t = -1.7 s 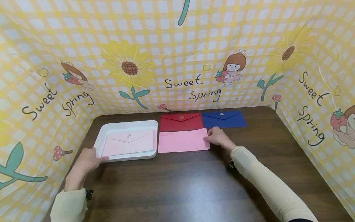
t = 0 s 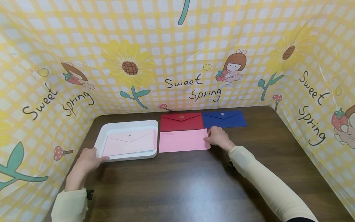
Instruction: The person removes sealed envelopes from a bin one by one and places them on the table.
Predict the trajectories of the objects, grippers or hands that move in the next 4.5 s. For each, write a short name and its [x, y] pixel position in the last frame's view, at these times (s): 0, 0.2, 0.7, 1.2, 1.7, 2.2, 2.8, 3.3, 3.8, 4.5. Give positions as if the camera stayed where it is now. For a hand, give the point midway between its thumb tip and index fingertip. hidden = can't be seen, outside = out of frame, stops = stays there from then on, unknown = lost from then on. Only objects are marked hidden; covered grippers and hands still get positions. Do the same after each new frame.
left hand: [97, 154] [97, 154] [97, 154] [97, 154] [97, 154] [98, 154] [97, 152] [97, 152] [95, 150] [89, 144]
right hand: [200, 140] [200, 139] [202, 141] [197, 138] [190, 143] [189, 143] [189, 143] [189, 143] [189, 143] [183, 142]

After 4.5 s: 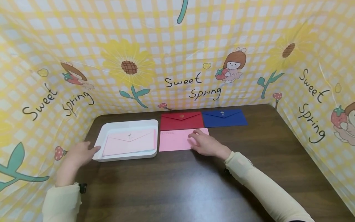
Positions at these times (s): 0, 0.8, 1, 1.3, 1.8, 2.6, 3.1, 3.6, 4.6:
left hand: [90, 144] [98, 146] [99, 147] [100, 148] [101, 147] [103, 148] [102, 147] [102, 148] [103, 150]
right hand: [183, 141] [163, 134] [156, 136] [148, 138] [143, 141] [143, 141] [144, 142] [143, 141] [142, 145]

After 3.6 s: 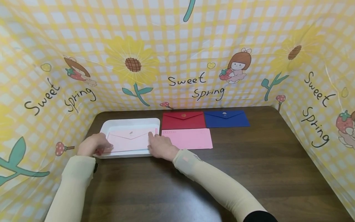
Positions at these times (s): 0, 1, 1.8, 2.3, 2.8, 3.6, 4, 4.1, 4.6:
pale pink envelope with gold seal: [131, 140] [131, 140] [131, 139] [130, 138] [132, 136] [133, 137] [135, 136] [136, 136] [141, 137]
right hand: [144, 140] [144, 143] [144, 135] [145, 132] [148, 131] [151, 133] [154, 133] [155, 133] [161, 135]

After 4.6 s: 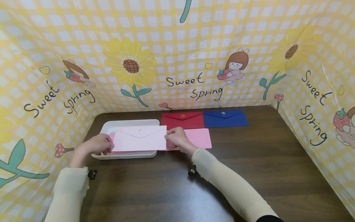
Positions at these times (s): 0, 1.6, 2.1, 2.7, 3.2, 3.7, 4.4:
pale pink envelope with gold seal: [140, 138] [152, 139] [154, 139] [158, 140] [160, 140] [164, 140] [170, 139]
right hand: [160, 135] [170, 134] [173, 134] [176, 135] [179, 136] [183, 136] [188, 135]

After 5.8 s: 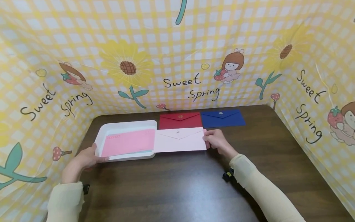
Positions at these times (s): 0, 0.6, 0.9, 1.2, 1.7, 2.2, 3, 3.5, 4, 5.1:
pale pink envelope with gold seal: [179, 140] [183, 140] [186, 139] [189, 140] [194, 140] [201, 138] [213, 139] [219, 139] [224, 138] [231, 136]
right hand: [197, 137] [200, 136] [202, 136] [205, 136] [211, 137] [217, 136] [228, 137] [234, 137] [239, 136] [246, 133]

